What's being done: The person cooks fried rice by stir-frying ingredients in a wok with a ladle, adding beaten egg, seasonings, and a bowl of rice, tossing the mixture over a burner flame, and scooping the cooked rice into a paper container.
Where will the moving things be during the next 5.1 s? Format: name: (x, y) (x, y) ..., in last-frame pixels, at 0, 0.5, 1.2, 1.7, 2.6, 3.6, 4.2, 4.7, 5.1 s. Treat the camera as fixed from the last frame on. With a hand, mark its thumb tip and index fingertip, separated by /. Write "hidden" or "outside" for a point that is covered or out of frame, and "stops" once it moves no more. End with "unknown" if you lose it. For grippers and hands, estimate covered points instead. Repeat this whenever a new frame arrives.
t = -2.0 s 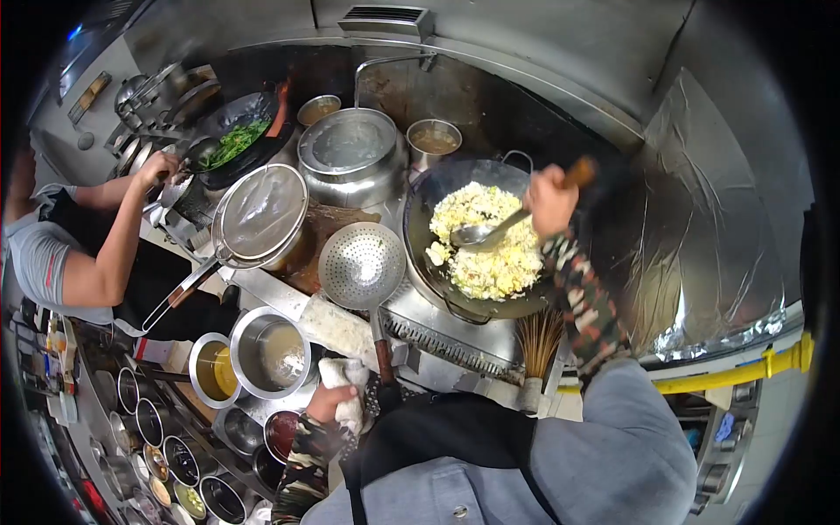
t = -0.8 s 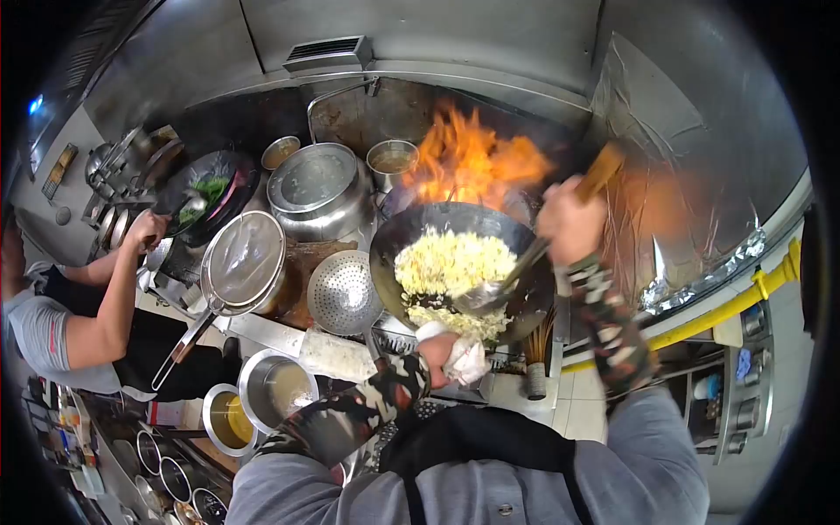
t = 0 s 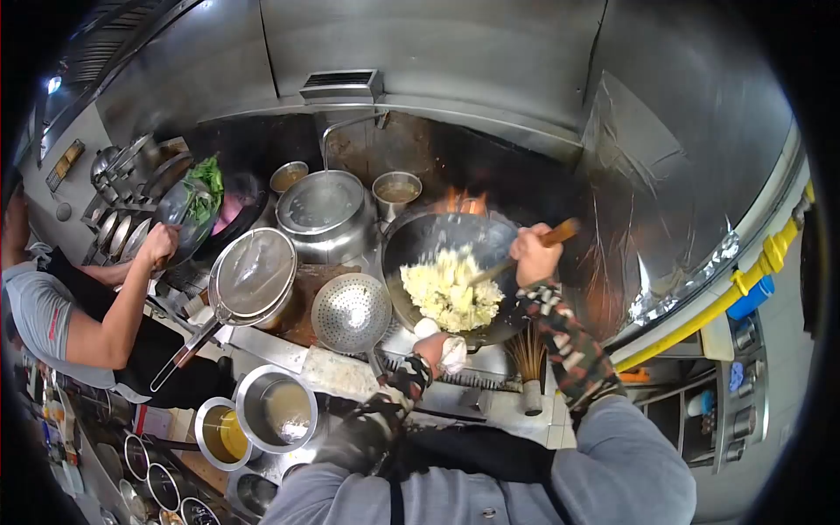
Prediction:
black wok: (457, 278) (450, 292) (445, 299) (446, 275) (444, 293) (441, 297) (446, 295) (443, 274) (447, 316)
steel ladle with wooden handle: (501, 266) (518, 238) (524, 240) (496, 271) (524, 254) (514, 336) (530, 366) (549, 263) (520, 391)
white cloth: (448, 346) (429, 398) (429, 405) (443, 353) (429, 395) (434, 374) (441, 364) (437, 336) (442, 392)
left hand: (449, 374)/(453, 355) (437, 387)/(441, 369) (450, 381)/(454, 369) (443, 386)/(457, 375) (450, 388)/(450, 372) (445, 350)/(454, 354) (449, 345)/(452, 344) (439, 321)/(449, 323) (443, 375)/(452, 375)
right hand: (530, 221)/(537, 234) (551, 199)/(560, 215) (559, 198)/(567, 214) (535, 215)/(537, 228) (548, 214)/(557, 228) (525, 374)/(525, 368) (555, 395)/(549, 362) (562, 331)/(565, 298) (551, 441)/(549, 412)

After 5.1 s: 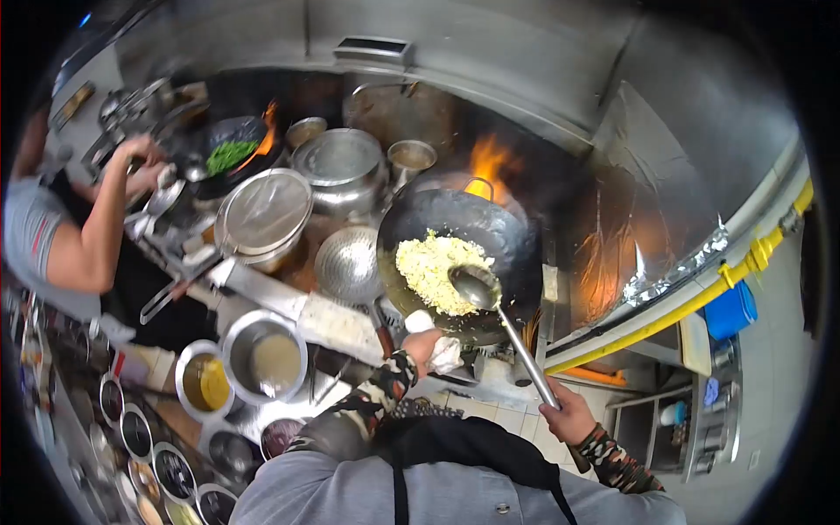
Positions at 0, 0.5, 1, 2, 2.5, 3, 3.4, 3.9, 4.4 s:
black wok: (458, 266) (442, 304) (442, 304) (442, 304) (463, 308) (463, 237) (474, 247) (471, 242) (461, 252)
steel ladle with wooden handle: (520, 348) (327, 458) (160, 476) (193, 488) (505, 351) (472, 254) (501, 265) (524, 227) (534, 223)
white cloth: (440, 348) (358, 512) outside outside (446, 415) (458, 310) (457, 337) (458, 323) (458, 338)
left hand: (443, 331)/(451, 332) (362, 506)/(362, 497) outside outside (436, 396)/(453, 397) (451, 292)/(459, 298) (457, 317)/(462, 323) (457, 313)/(459, 319) (456, 310)/(460, 316)
right hand: (546, 401)/(546, 371) (399, 486)/(367, 455) (181, 487)/(170, 473) (228, 490)/(226, 488) (532, 382)/(521, 361) (491, 286)/(488, 267) (515, 313)/(509, 283) (564, 179)/(568, 193) (573, 171)/(574, 184)

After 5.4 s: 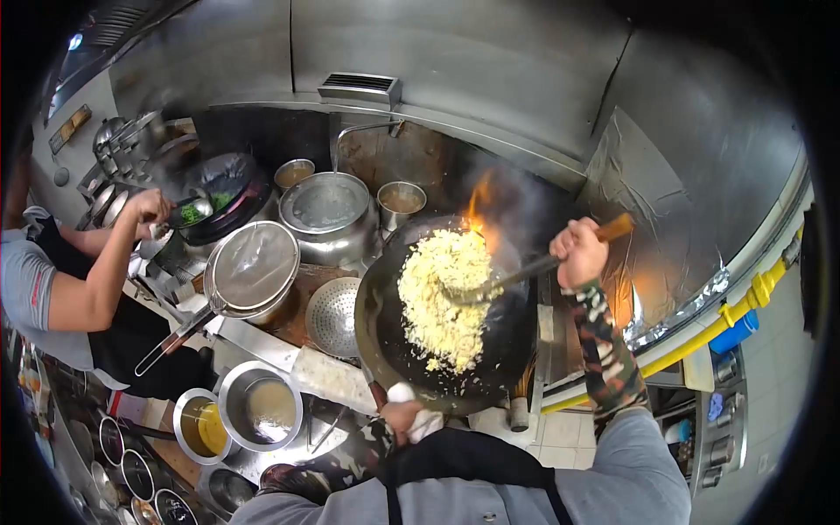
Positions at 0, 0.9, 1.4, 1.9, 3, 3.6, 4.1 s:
black wok: (446, 315) (447, 314) (452, 299) (445, 312) (456, 280) stops
steel ladle with wooden handle: (528, 273) (514, 275) (496, 303) (519, 272) (509, 257) (486, 248) (494, 239)
white cloth: (420, 417) (421, 415) (439, 377) (418, 416) (438, 360) (363, 425) (433, 365)
left hand: (434, 386)/(435, 375) (429, 392)/(432, 395) (433, 383)/(437, 378) (436, 388)/(437, 387) (437, 344)/(442, 347) (356, 416)/(379, 404) (437, 346)/(444, 352)
right hand: (562, 225)/(567, 242) (551, 240)/(556, 254) (542, 253)/(547, 269) (548, 240)/(554, 254) (522, 206)/(527, 217) (498, 194)/(502, 201) (508, 203)/(513, 211)

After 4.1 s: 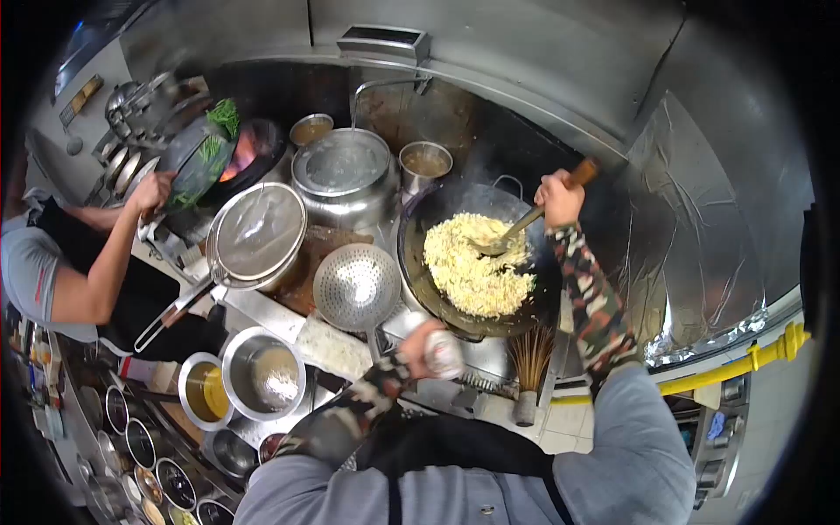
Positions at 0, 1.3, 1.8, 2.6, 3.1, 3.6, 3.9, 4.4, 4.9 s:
black wok: (480, 259) (466, 305) (476, 275) (468, 293) (476, 280) (472, 292) (466, 300) (475, 272) (473, 261)
steel ladle with wooden handle: (525, 220) (557, 271) (524, 269) (554, 280) (525, 260) (535, 291) (542, 283) (525, 255) (534, 245)
white cloth: (442, 353) (435, 404) (453, 359) (438, 392) (446, 372) (448, 378) (440, 389) (450, 362) (450, 337)
left hand: (449, 333)/(456, 340) (457, 393)/(456, 360) (445, 359)/(447, 361) (446, 377)/(450, 359) (449, 369)/(445, 356) (449, 346)/(449, 351) (429, 386)/(434, 376) (445, 357)/(445, 347) (449, 316)/(458, 322)
right hand: (545, 182)/(549, 192) (597, 229)/(601, 246) (564, 235)/(568, 249) (594, 230)/(600, 246) (566, 228)/(571, 243) (578, 241)/(584, 254) (576, 238)/(585, 253) (566, 218)/(566, 229) (552, 192)/(552, 206)

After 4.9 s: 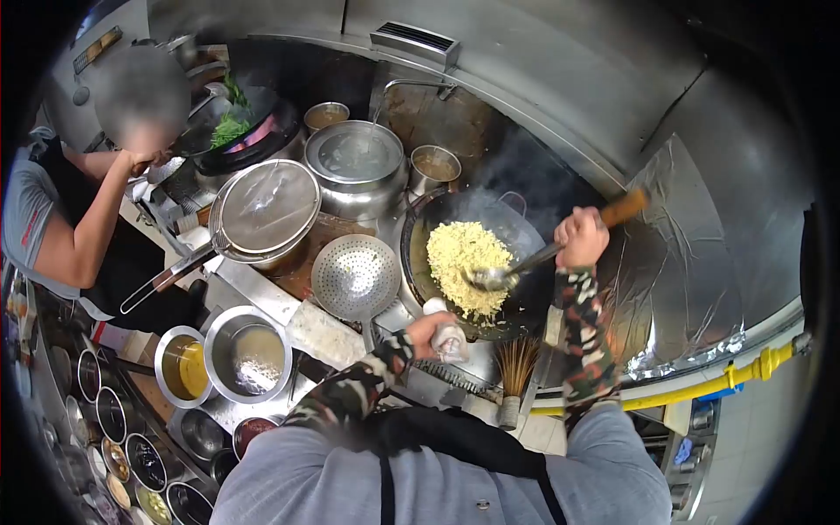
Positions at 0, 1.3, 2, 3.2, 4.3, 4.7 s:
black wok: (479, 265) (483, 281) (476, 285) (475, 276) (467, 292) (471, 301)
steel ladle with wooden handle: (541, 256) (533, 273) (540, 266) (522, 276) (531, 347) (539, 327)
white cloth: (448, 336) (455, 357) (439, 379) (447, 350) (432, 372) (439, 389)
left hand: (449, 315)/(456, 322) (457, 348)/(463, 354) (450, 362)/(451, 361) (445, 353)/(444, 351) (443, 346)/(446, 348) (448, 369)/(450, 357)
right hand: (564, 210)/(562, 223) (587, 245)/(583, 260) (589, 241)/(590, 257) (569, 245)/(571, 259) (533, 389)/(526, 376) (544, 363)/(548, 348)

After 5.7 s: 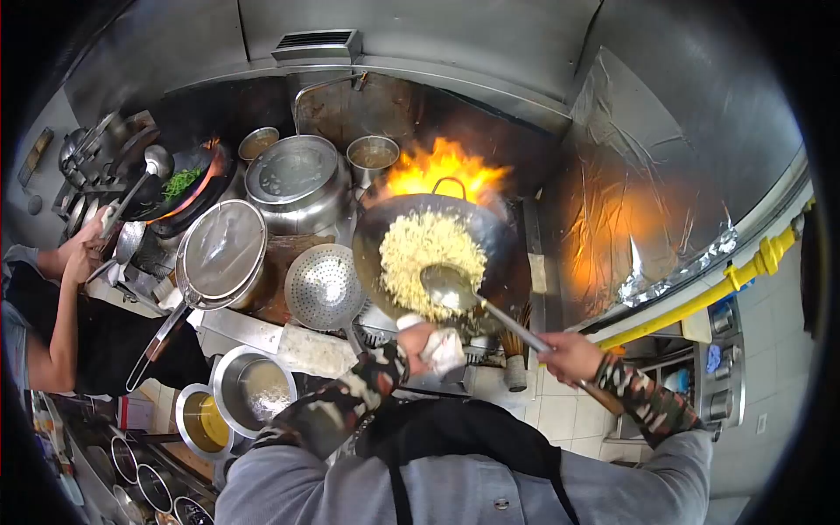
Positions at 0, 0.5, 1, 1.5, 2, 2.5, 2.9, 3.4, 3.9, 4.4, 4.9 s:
black wok: (440, 265) (440, 253) (439, 256) (461, 316) (574, 517) outside outside (595, 524) outside outside outside
steel ladle with wooden handle: (514, 327) (512, 318) (507, 265) (484, 369) outside hidden hidden outside outside hidden hidden
white cloth: (441, 348) (435, 330) (413, 339) (403, 392) (506, 515) outside (592, 501) (550, 514) outside outside (574, 515)
left hand: (445, 321)/(455, 324) (437, 335)/(445, 324) (405, 349)/(412, 341) (401, 398)/(415, 380) (502, 523)/(501, 521) outside (594, 509)/(587, 516) (569, 517)/(562, 516) outside outside (574, 516)/(572, 520)
right hand: (535, 343)/(526, 337) (535, 352)/(532, 326) (526, 300)/(524, 292) (505, 383)/(505, 400) outside unknown

